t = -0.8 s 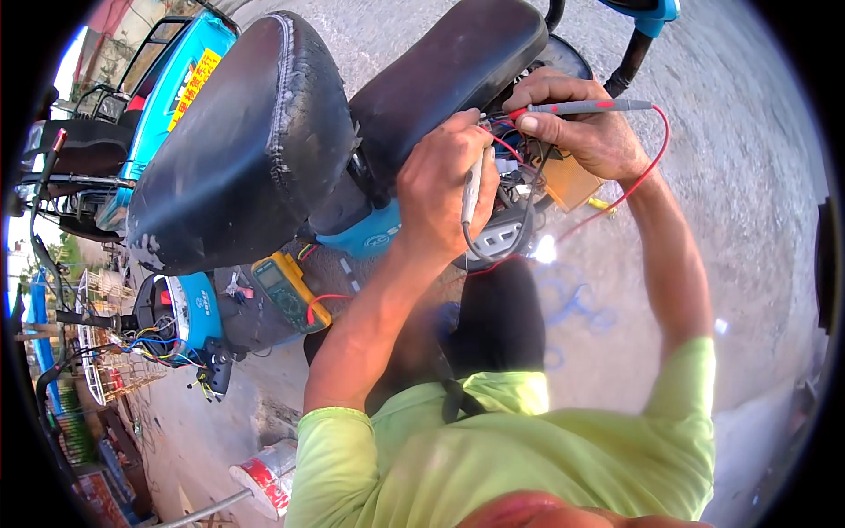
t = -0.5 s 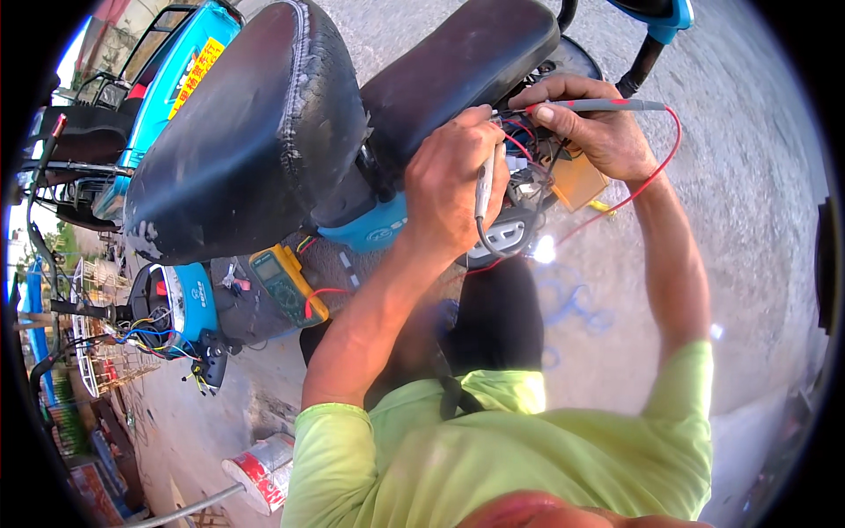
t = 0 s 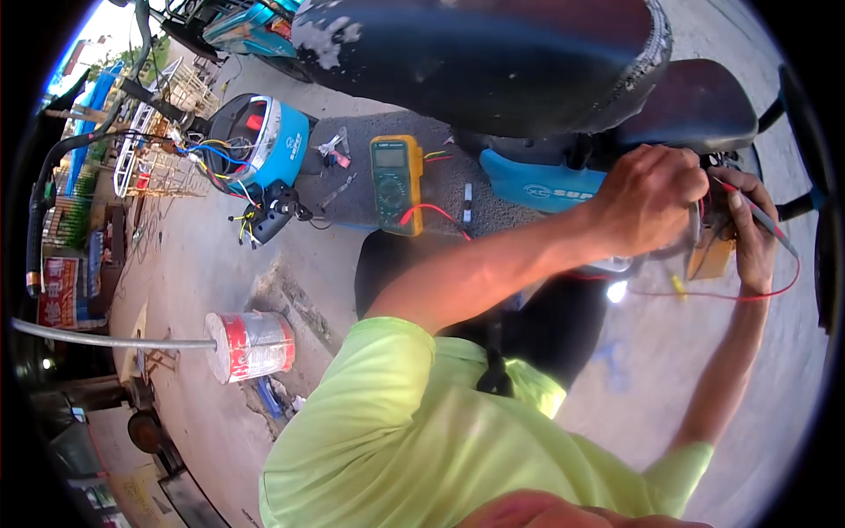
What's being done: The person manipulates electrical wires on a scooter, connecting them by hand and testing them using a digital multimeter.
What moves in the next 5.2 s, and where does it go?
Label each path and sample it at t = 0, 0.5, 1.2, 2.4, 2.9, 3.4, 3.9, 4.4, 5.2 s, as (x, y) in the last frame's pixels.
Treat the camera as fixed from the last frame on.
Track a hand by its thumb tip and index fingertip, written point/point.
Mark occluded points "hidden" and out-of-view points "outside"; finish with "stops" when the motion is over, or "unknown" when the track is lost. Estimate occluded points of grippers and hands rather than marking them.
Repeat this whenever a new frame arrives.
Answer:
grey test probe with red lead: (763, 219) (767, 220) (766, 223) (765, 216) (767, 224) (767, 224) (756, 245) (722, 221) (722, 227)
grey test probe with black lead: (695, 219) (705, 219) (704, 218) (669, 200) (663, 197) (662, 195) (650, 188) (649, 214) (698, 184)
left hand: (686, 201)/(698, 186) (689, 203)/(703, 187) (690, 202)/(701, 186) (686, 186)/(696, 180) (686, 187)/(691, 178) (685, 186)/(691, 178) (679, 185)/(688, 177) (675, 197)/(692, 189) (694, 168)/(703, 157)
right hand: (730, 192)/(718, 177) (739, 195)/(728, 176) (738, 199)/(729, 180) (726, 194)/(716, 178) (730, 198)/(717, 184) (728, 198)/(715, 183) (737, 202)/(725, 187) (714, 185)/(714, 176) (713, 188)/(710, 177)

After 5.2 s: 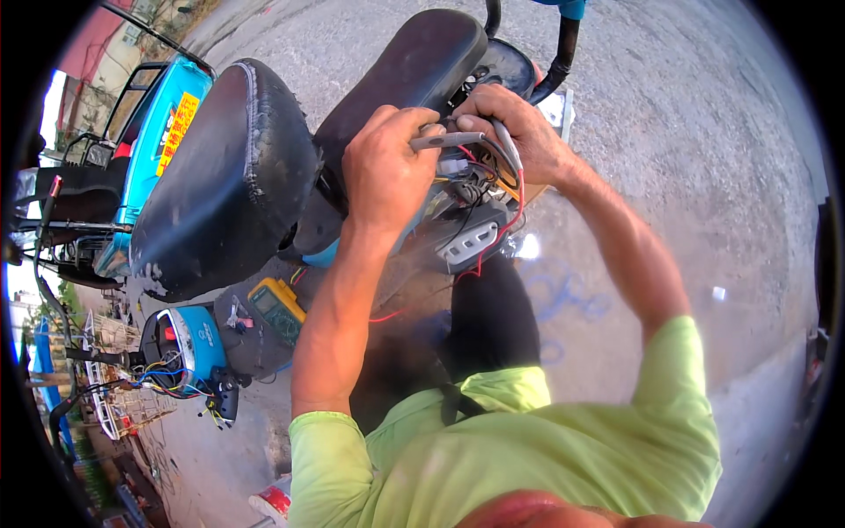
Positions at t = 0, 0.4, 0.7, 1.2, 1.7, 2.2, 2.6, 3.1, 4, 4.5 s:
yellow and green digital multimeter: (280, 312) (280, 312) (280, 312) (280, 312) (280, 312) (280, 312) (280, 312) (282, 315) (277, 296) (283, 293)
grey test probe with red lead: (506, 143) (505, 150) (510, 153) (513, 147) (515, 139) (512, 136) (528, 123) (464, 307) hidden hidden
grey test probe with black lead: (446, 140) (464, 127) (446, 125) (407, 108) (408, 185) (410, 188) (441, 240) hidden hidden hidden
left hand: (432, 133)/(430, 117) (441, 131)/(440, 115) (440, 130)/(439, 122) (431, 111)/(427, 113) (415, 134)/(419, 122) (418, 135)/(418, 127) (419, 202)/(415, 177) (311, 317)/(267, 317) (310, 300)/(259, 298) (319, 301)/(277, 297)
right hand: (464, 127)/(462, 119) (467, 137)/(467, 122) (466, 137)/(469, 127) (465, 134)/(465, 127) (465, 129)/(467, 126) (467, 118)/(467, 120) (477, 106)/(470, 110) (406, 296)/(407, 271) (353, 295)/(359, 294) (350, 297)/(355, 282)

